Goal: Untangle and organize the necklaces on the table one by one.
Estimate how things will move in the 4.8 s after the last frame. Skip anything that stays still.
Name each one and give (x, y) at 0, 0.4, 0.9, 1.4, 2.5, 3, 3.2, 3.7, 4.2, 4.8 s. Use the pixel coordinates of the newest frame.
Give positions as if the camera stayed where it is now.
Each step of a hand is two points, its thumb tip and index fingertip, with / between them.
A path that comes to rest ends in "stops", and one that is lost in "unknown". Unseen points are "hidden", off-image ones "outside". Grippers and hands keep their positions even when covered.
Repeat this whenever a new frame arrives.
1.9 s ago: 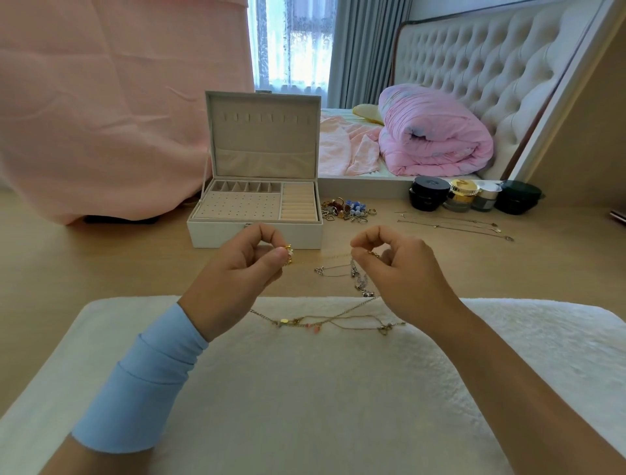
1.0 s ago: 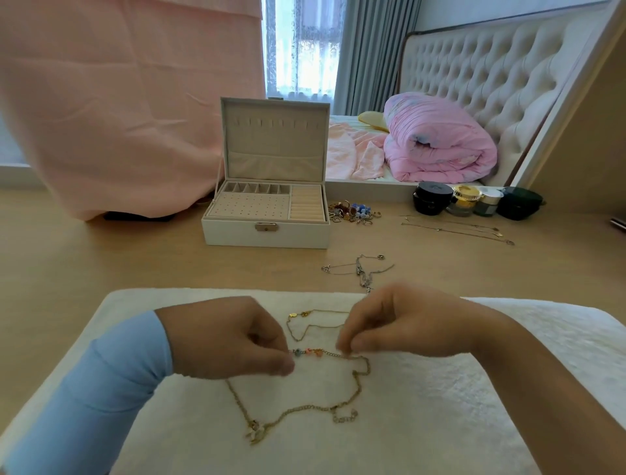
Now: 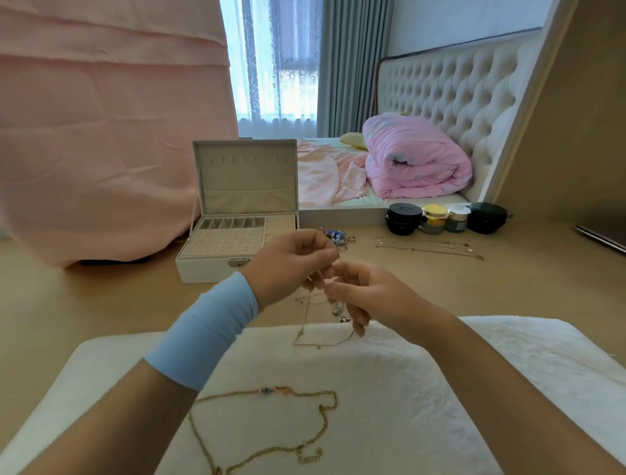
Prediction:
thin gold necklace: (315, 331) (359, 264) (391, 261) (454, 252) (428, 257) (428, 261) (427, 260) (436, 254) stops
left hand: (333, 254)/(336, 262) (364, 194)/(365, 200) (381, 234)/(373, 237) (454, 218)/(450, 214) (385, 236)/(385, 242) (385, 247)/(384, 241) (400, 268)/(396, 248) (413, 270)/(402, 247) (362, 257)/(372, 248) (288, 389)/(288, 383)
right hand: (324, 288)/(316, 282) (386, 236)/(367, 245) (450, 221)/(439, 227) (445, 212)/(444, 221) (465, 261)/(462, 259) (487, 247)/(473, 240) (459, 277)/(455, 253) (448, 272)/(469, 252) (386, 262)/(379, 246) (301, 397)/(306, 387)

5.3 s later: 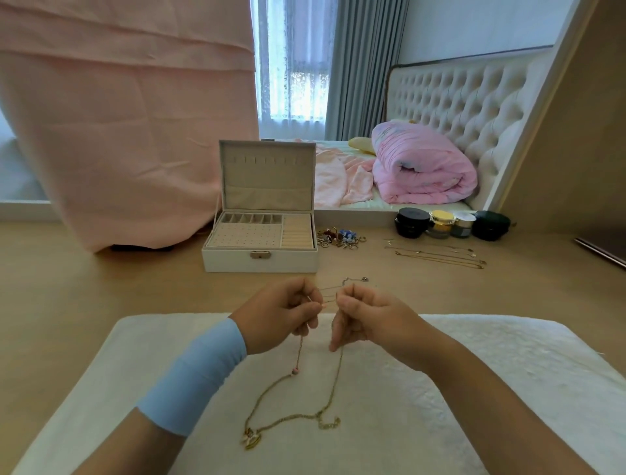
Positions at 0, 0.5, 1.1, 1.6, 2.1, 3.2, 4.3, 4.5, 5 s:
gold necklace with colored beads and pendant: (296, 382) (303, 370) (330, 309) (354, 276) (375, 223) (428, 265) (435, 261) stops
left hand: (317, 305)/(319, 306) (338, 302)/(344, 309) (335, 242)/(343, 251) (388, 185)/(395, 193) (336, 162)/(343, 166) (383, 252)/(376, 252) (398, 253)/(398, 237) (372, 259)/(380, 259) (344, 284)/(355, 274)
right hand: (339, 301)/(336, 310) (350, 288)/(337, 266) (374, 272)/(372, 280) (346, 272)/(334, 245) (395, 265)/(381, 275) (473, 265)/(477, 267) (443, 265)/(445, 242) (392, 270)/(382, 264) (362, 286)/(359, 289)

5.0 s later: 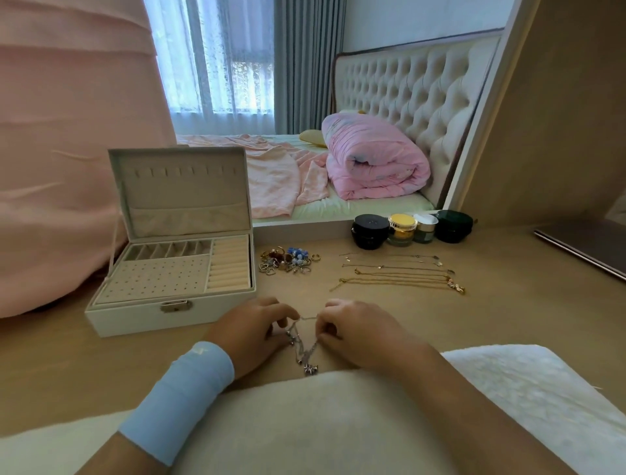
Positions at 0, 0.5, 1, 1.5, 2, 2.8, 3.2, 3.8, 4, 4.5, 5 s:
thin silver necklace with small pendant: (304, 348) (304, 348) (304, 348) (304, 348) (304, 348) (304, 348) (304, 348) (304, 348) (304, 348) (314, 361) (317, 338)
silver necklace with dark charm: (302, 355) (302, 356) (299, 354) hidden hidden (246, 386) (256, 377) (313, 439) (334, 441) stops
thin silver chain necklace: hidden (279, 342) (260, 346) hidden hidden (224, 410) (221, 411) (235, 473) (271, 463) (236, 460) (236, 460)
left hand: (293, 333)/(305, 316) (271, 339)/(271, 335) (246, 334)/(251, 327) (232, 341)/(237, 345) (166, 375)/(177, 380) (218, 404)/(225, 405) (224, 396)/(220, 393) (234, 422)/(238, 422) (268, 452)/(274, 433) (309, 355)/(309, 354) (314, 335)/(314, 330)
right hand: (316, 332)/(312, 334) (313, 341)/(310, 343) (286, 329)/(276, 320) (249, 346)/(243, 326) (246, 366)/(244, 370) (250, 379)/(239, 375) (264, 354)/(263, 361) (323, 412)/(324, 424) (334, 409)/(332, 415) (326, 343)/(316, 339) (324, 312)/(322, 319)

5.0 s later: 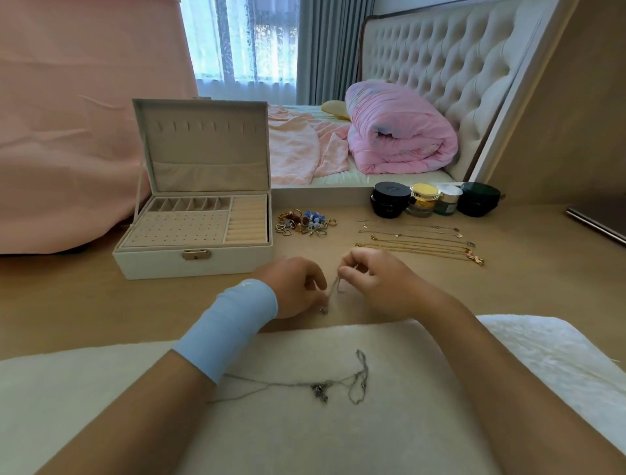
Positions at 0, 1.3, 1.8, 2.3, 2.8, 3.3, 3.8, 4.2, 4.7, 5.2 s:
thin silver necklace with small pendant: (331, 294) (317, 280) (309, 263) (316, 281) (373, 288) (356, 280) (376, 230) (397, 261) (403, 269) (427, 260)
left hand: (327, 290)/(327, 287) (322, 237)/(324, 246) (315, 242)/(315, 250) (301, 245)/(294, 260) (351, 249)/(359, 222) (373, 196)/(372, 213) (345, 162)/(351, 172) (339, 240)/(338, 253) (362, 266)/(358, 248) (391, 281)/(387, 255)
right hand: (339, 269)/(337, 276) (331, 266)/(325, 263) (360, 233)/(362, 254) (393, 220)/(379, 230) (343, 219)/(334, 234) (364, 227)/(353, 226) (415, 237)/(402, 247) (448, 266)/(439, 265) (446, 276)/(441, 256) (450, 281)/(467, 256)

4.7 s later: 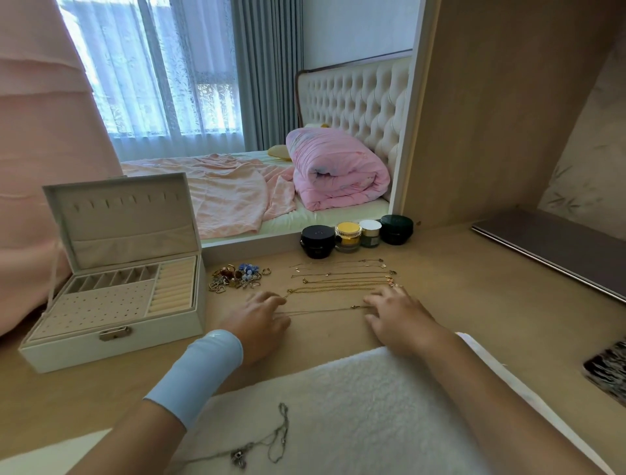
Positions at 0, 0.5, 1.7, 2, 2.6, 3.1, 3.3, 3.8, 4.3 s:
thin silver necklace with small pendant: (326, 310) (348, 297) (325, 312) stops
silver necklace with dark charm: (266, 443) (266, 443) (251, 452) (241, 453) (262, 421) (233, 430) (233, 431) (251, 443) (246, 423)
thin silver chain necklace: (205, 458) (205, 458) (252, 428) (248, 411) (238, 377) (238, 416) (234, 422) (233, 429) (232, 410)
left hand: (288, 314)/(286, 296) (317, 323)/(315, 297) (230, 467)/(237, 449) (214, 441)/(216, 447) (205, 399)/(204, 405) (193, 427)/(203, 417) (190, 451)/(196, 434) (198, 459)/(199, 450) (191, 454)/(186, 459)
right hand: (365, 310)/(361, 290) (371, 314)/(387, 286) (241, 451)/(238, 438) (236, 456)/(231, 447) (237, 397)/(236, 419) (229, 439)/(225, 436) (227, 447)/(227, 447) (215, 450)/(200, 441) (219, 391)/(217, 392)

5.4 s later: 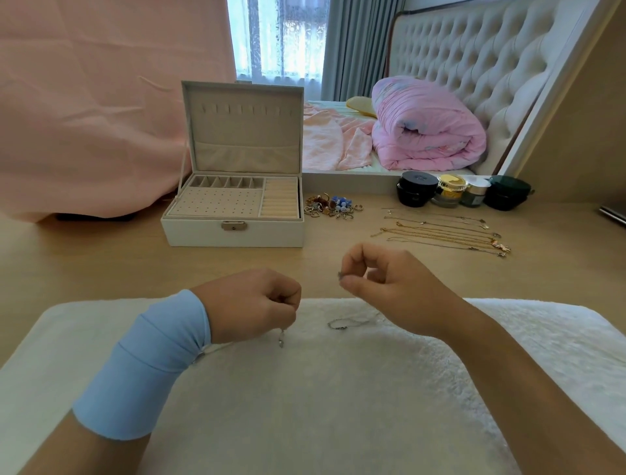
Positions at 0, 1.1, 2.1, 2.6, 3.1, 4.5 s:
silver necklace with dark charm: (350, 309) (352, 296) (408, 234) (412, 252) (427, 253) (453, 253)
thin silver chain necklace: (264, 338) (266, 322) (266, 322) hidden hidden (239, 339)
left hand: (289, 315)/(279, 320) (329, 254)/(333, 268) (348, 205)/(351, 212) (351, 240)/(346, 235) (387, 270)/(380, 245) (263, 329)/(259, 324)
right hand: (342, 281)/(343, 280) (378, 290)/(374, 293) (457, 252)/(441, 253) (458, 255)/(451, 254) (446, 281)/(456, 252) (279, 325)/(268, 323)

